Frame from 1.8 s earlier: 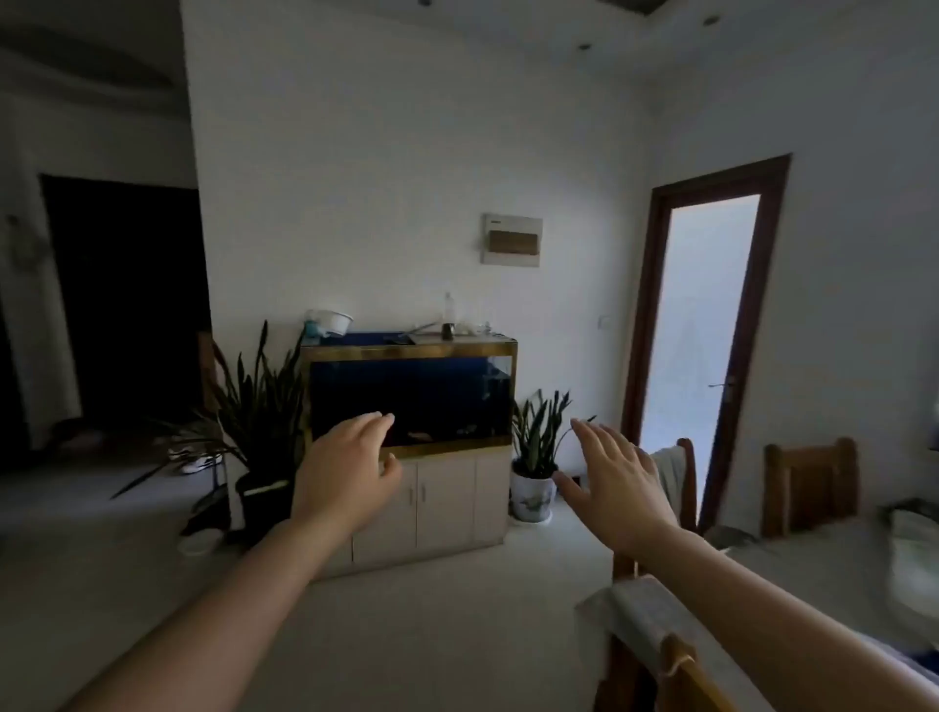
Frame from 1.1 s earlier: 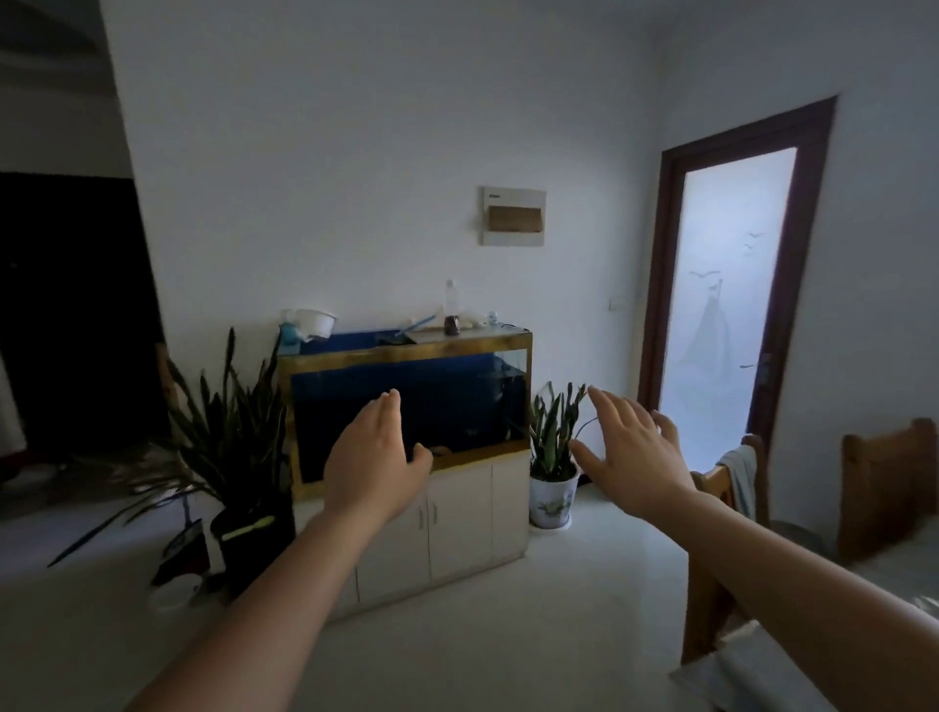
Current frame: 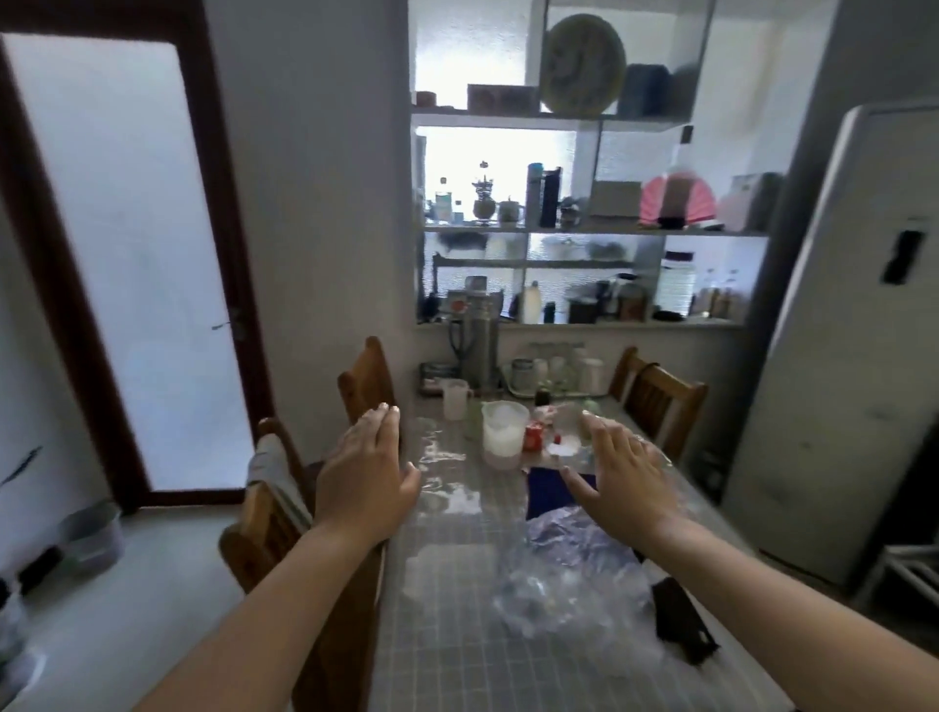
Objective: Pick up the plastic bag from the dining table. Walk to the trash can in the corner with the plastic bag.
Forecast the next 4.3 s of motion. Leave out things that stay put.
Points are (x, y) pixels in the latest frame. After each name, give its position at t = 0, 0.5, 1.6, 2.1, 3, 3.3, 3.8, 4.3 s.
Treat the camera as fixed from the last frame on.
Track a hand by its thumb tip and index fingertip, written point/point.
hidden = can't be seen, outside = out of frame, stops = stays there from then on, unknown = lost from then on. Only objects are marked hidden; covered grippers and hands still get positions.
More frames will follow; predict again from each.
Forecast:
clear plastic bag with blue print: (569, 578) (569, 578) (464, 513) (222, 435) outside (35, 457) (82, 419) (85, 412)
left hand: (417, 457)/(394, 399) (490, 499)/(498, 451) (412, 424)/(410, 424) (83, 387)/(79, 385) outside outside outside outside
right hand: (562, 465)/(585, 408) (573, 548)/(619, 519) (516, 487)/(533, 467) (290, 392)/(287, 395) outside (39, 386)/(55, 382) (85, 346)/(105, 351) (82, 339)/(92, 341)

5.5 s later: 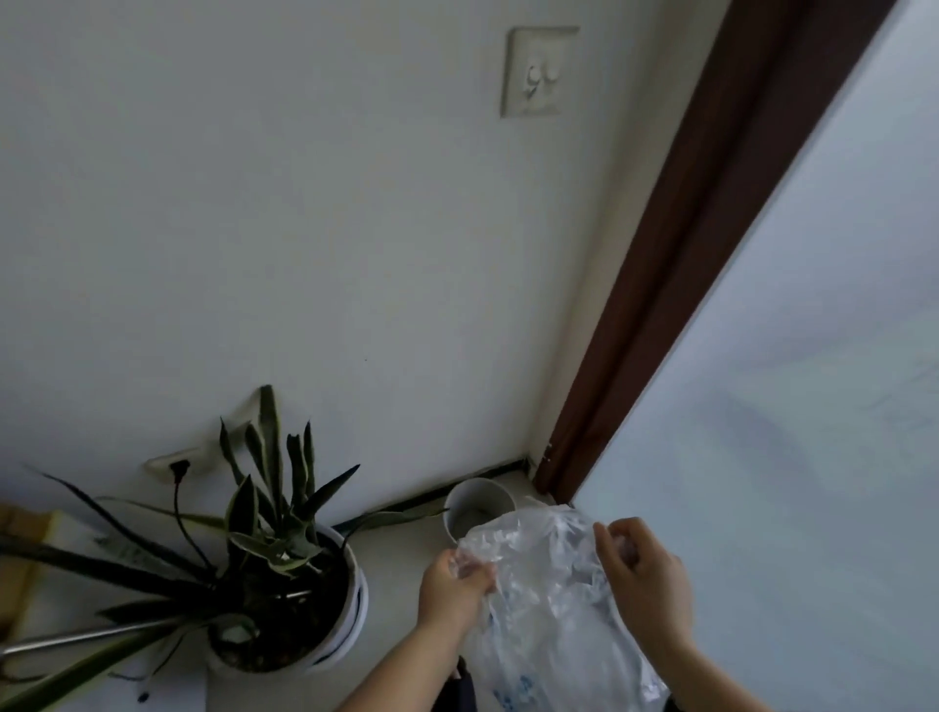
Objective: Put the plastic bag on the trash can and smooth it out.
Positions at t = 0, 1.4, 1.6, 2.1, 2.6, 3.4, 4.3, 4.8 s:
clear plastic bag with blue print: (550, 609) (506, 499) (492, 500) (484, 509) (479, 515) (482, 518) stops
left hand: (496, 565)/(485, 561) (456, 484)/(454, 482) (442, 487)/(440, 487) (441, 491)/(440, 494) (442, 488)/(438, 497) (431, 490)/(428, 498) (458, 543)/(459, 545) (463, 565)/(457, 561)
right hand: (598, 532)/(610, 555) (530, 455)/(534, 453) (520, 461)/(521, 456) (501, 463)/(504, 467) (494, 466)/(497, 472) (503, 464)/(504, 471) (521, 525)/(518, 525) (519, 542)/(521, 537)

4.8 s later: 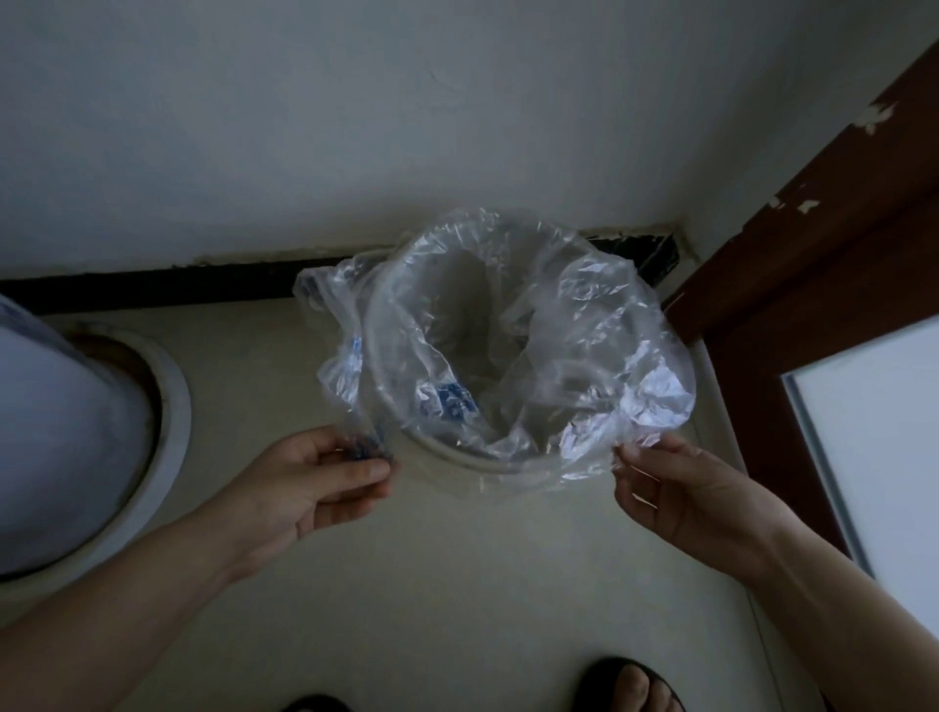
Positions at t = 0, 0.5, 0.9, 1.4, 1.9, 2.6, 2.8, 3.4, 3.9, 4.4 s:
clear plastic bag with blue print: (496, 355) (498, 348) (500, 342) (497, 355) (497, 351) (498, 350) (506, 354) (509, 357) (516, 363) (508, 358)
left hand: (391, 484)/(389, 457) (268, 370)/(269, 311) (467, 483)/(480, 388) (472, 485)/(405, 425) (503, 415)/(505, 357) (538, 543)/(540, 423) (536, 545)/(530, 433) (471, 324)/(456, 220) (457, 347)/(457, 214) (448, 369)/(407, 261)
right hand: (621, 455)/(634, 442) (759, 402)/(778, 328) (577, 456)/(549, 317) (595, 432)/(593, 400) (567, 330)/(541, 305) (554, 407)/(513, 346) (550, 355)/(530, 346) (561, 328)/(566, 204) (583, 294)/(587, 222) (584, 378)/(638, 270)

